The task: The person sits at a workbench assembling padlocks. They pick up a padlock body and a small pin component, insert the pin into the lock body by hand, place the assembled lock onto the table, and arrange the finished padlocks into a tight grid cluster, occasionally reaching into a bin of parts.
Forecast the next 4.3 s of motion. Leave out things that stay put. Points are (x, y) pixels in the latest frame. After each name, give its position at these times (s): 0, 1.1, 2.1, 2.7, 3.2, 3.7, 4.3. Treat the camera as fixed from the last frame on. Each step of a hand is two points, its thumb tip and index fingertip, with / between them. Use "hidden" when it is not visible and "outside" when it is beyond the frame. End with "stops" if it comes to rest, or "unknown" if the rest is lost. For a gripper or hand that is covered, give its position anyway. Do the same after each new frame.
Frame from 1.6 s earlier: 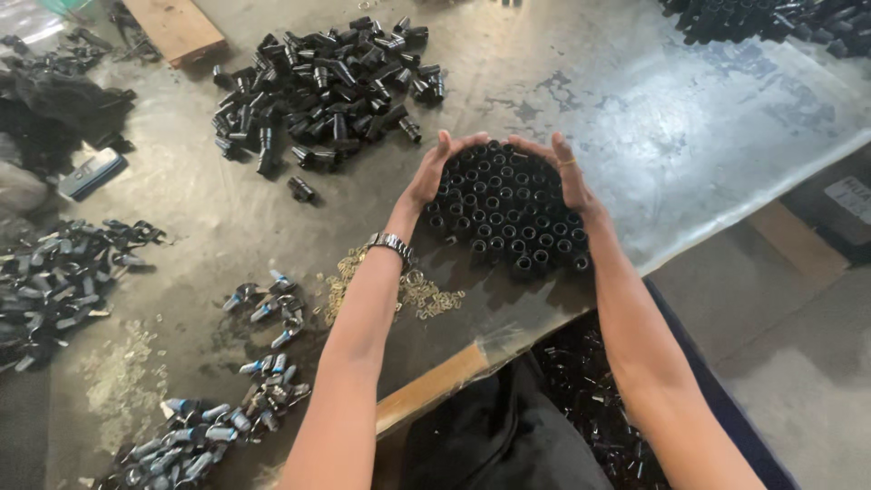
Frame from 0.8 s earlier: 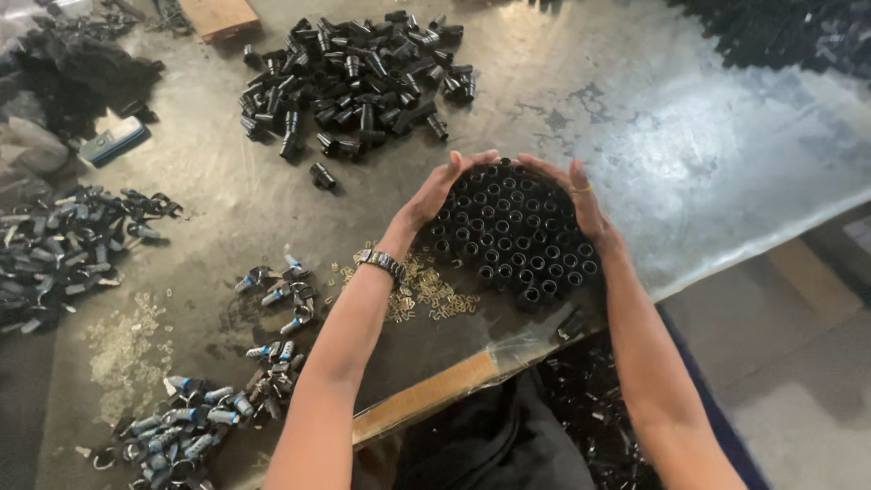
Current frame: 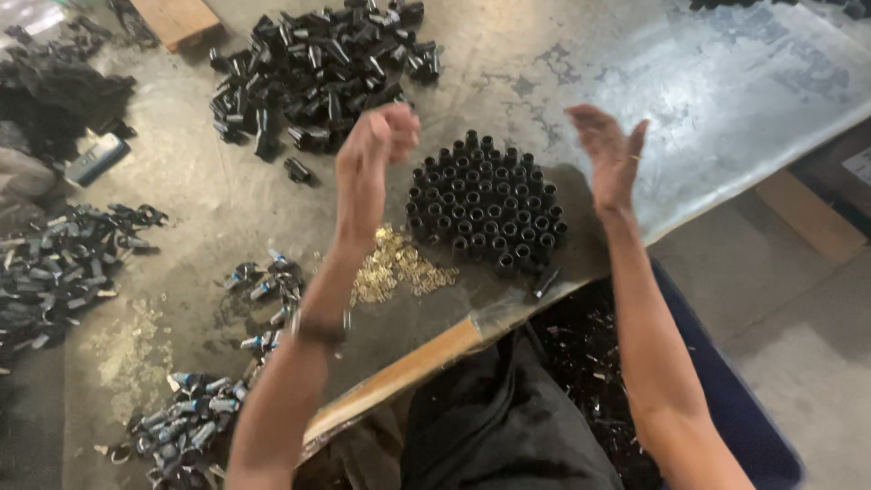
black tubular lock body: (546, 283) (567, 269) (582, 303) (486, 389) (465, 396) (446, 411) (452, 414)
left hand: (377, 102)/(419, 100) (456, 404)/(453, 400) (380, 331)/(355, 295) (405, 350)/(392, 318) (362, 347)/(358, 325) (384, 393)/(342, 355) (336, 377)/(334, 369)
right hand: (656, 90)/(570, 75) (544, 264)/(559, 258) (566, 298)/(598, 300) (492, 403)/(486, 386) (481, 405)/(466, 395) (451, 432)/(460, 410) (456, 438)/(467, 412)

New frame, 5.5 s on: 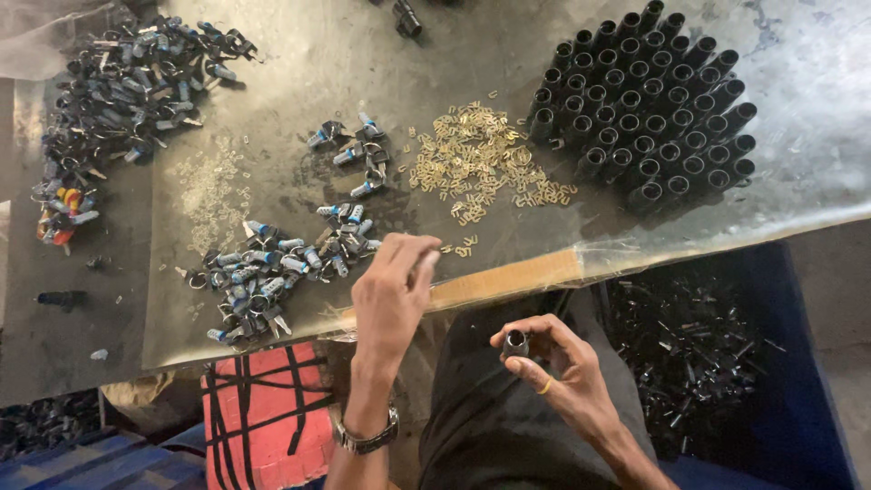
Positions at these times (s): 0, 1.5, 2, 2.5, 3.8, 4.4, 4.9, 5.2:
black tubular lock body: (516, 342) (521, 341) (519, 343) (535, 325) (544, 244) stops
silver-blue lock cylinder with keys: (355, 215) (355, 215) (355, 215) (355, 215) (373, 204) (528, 343) (528, 360) (530, 362)
small brass U-shaped clip: hidden hidden (446, 279) (432, 298) hidden (489, 338) (511, 349) (517, 350)
left hand: (433, 256)/(433, 242) (459, 268)/(450, 243) (468, 317)/(436, 269) (428, 314)/(429, 302) (391, 336)/(399, 336) (475, 348)/(481, 335) (500, 352)/(496, 344) (512, 356)/(502, 344)
right hand: (507, 362)/(508, 334) (511, 361)/(515, 328) (509, 363)/(512, 330) (517, 336)/(528, 306) (377, 224)/(368, 188) (532, 359)/(531, 342) (535, 376)/(546, 367) (534, 381)/(548, 371)

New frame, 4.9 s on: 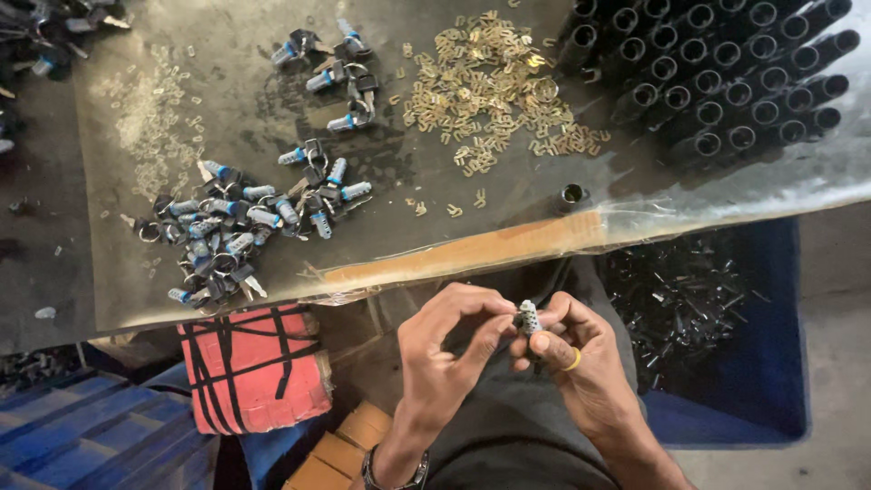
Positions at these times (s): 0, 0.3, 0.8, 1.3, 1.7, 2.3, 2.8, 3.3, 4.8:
black tubular lock body: (570, 197) (570, 197) (570, 197) (578, 238) (595, 355) (594, 367) (574, 375) hidden hidden
silver-blue lock cylinder with keys: (529, 318) (532, 322) (535, 359) (478, 304) (513, 328) (551, 362) (551, 379) hidden hidden
silver-blue lock cylinder with keys: (354, 192) (354, 192) (354, 192) (354, 192) (354, 192) (354, 192) (354, 192) (354, 192) (548, 297)
left hand: (504, 316)/(499, 307) (517, 322)/(508, 310) (535, 361)/(541, 341) (465, 310)/(491, 292) (495, 339)/(519, 359) (534, 370)/(532, 393) (554, 395)/(538, 386) (356, 216)/(347, 181) (432, 223)/(428, 204)
right hand: (536, 336)/(547, 326) (536, 343)/(551, 332) (533, 372)/(544, 350) (552, 252)/(588, 221) (620, 362)/(602, 334) (625, 356)/(604, 347) (584, 346)/(584, 357) (721, 323)/(745, 303) (542, 312)/(522, 301)

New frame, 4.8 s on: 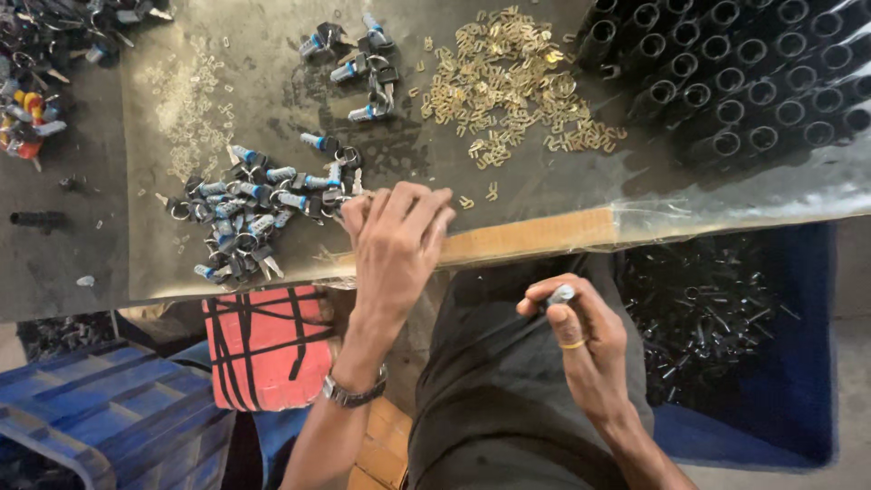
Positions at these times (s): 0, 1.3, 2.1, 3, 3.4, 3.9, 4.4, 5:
silver-blue lock cylinder with keys: (561, 295) (555, 300) (540, 307) (540, 318) (538, 323) (548, 332) (564, 364) (540, 334)
small brass U-shaped clip: hidden hidden (472, 257) (513, 306) (505, 313) (524, 326) hidden hidden
left hand: (449, 216)/(446, 196) (428, 237)/(461, 209) (469, 272)/(470, 259) (499, 315)/(500, 300) (494, 321)/(489, 306) (520, 338)/(512, 321) (566, 367)/(563, 350) (553, 339)/(554, 333)
right hand: (552, 309)/(534, 298) (550, 311)/(538, 296) (543, 319)/(546, 308) (549, 333)/(557, 327) (547, 337)/(556, 334) (553, 351)/(567, 347) (572, 385)/(585, 358) (752, 171)/(791, 152)

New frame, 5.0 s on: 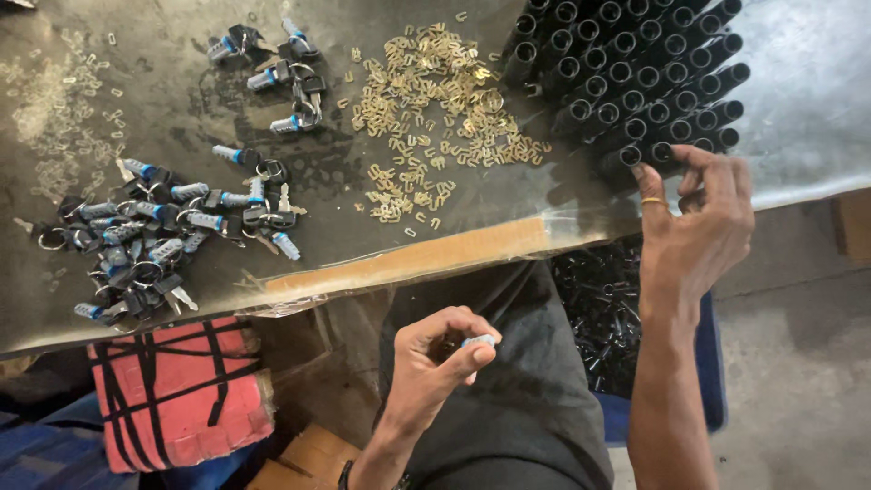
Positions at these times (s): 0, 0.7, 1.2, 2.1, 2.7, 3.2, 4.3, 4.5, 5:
black tubular lock body: (657, 155) (569, 338) (559, 348) hidden hidden hidden hidden hidden hidden
silver-blue lock cylinder with keys: (479, 343) (484, 325) (524, 352) hidden hidden hidden hidden hidden hidden
silver-blue lock cylinder with keys: (284, 245) (284, 245) (284, 245) (274, 251) (416, 309) (509, 323) (508, 322) (505, 325) (502, 329)
left hand: (492, 347)/(491, 341) (461, 334)/(487, 362) (507, 360)/(503, 393) (295, 275)/(317, 233) (430, 330)/(409, 295) (455, 285)/(437, 229) (477, 328)/(478, 321) (486, 326)/(482, 319) (488, 334)/(483, 321)
right hand: (645, 182)/(673, 165) (604, 332)/(580, 323) (585, 337)/(571, 334) (643, 317)/(670, 295) (428, 337)/(436, 283) (516, 331)/(488, 331) (523, 326)/(495, 325) (520, 343)/(504, 342) (513, 348)/(508, 342)

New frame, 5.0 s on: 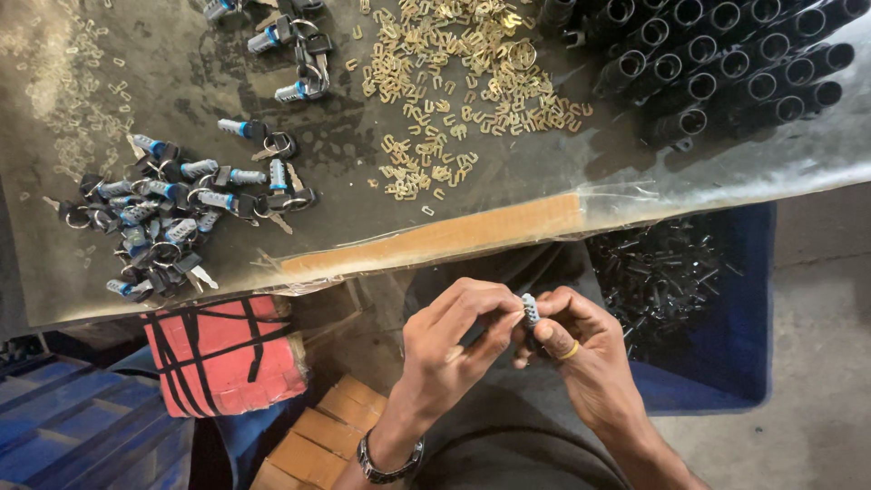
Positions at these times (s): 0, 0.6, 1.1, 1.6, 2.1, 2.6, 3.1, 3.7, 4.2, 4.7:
black tubular lock body: (679, 127) (679, 127) (679, 127) (704, 162) (608, 326) (596, 339) (577, 349) hidden hidden hidden
silver-blue lock cylinder with keys: (529, 310) (534, 319) (501, 309) (515, 298) (504, 314) (560, 335) (554, 349) hidden hidden hidden
silver-blue lock cylinder with keys: (278, 176) (278, 176) (278, 176) (278, 176) (278, 176) (278, 176) (278, 176) (278, 176) (358, 251) (560, 300)
left hand: (514, 315)/(508, 302) (518, 319)/(506, 303) (497, 310)/(503, 308) (509, 300)/(533, 282) (474, 323)/(489, 362) (543, 343)/(533, 364) (553, 359)/(539, 353) (305, 203)/(261, 176) (385, 260)/(353, 232) (416, 241)/(389, 191)
right hand: (542, 327)/(537, 319) (539, 336)/(542, 326) (677, 177)/(728, 156) (705, 171)/(730, 162) (649, 325)/(614, 306) (627, 328)/(613, 311) (597, 321)/(599, 326) (709, 288)/(716, 270) (495, 321)/(483, 241) (553, 313)/(523, 291)

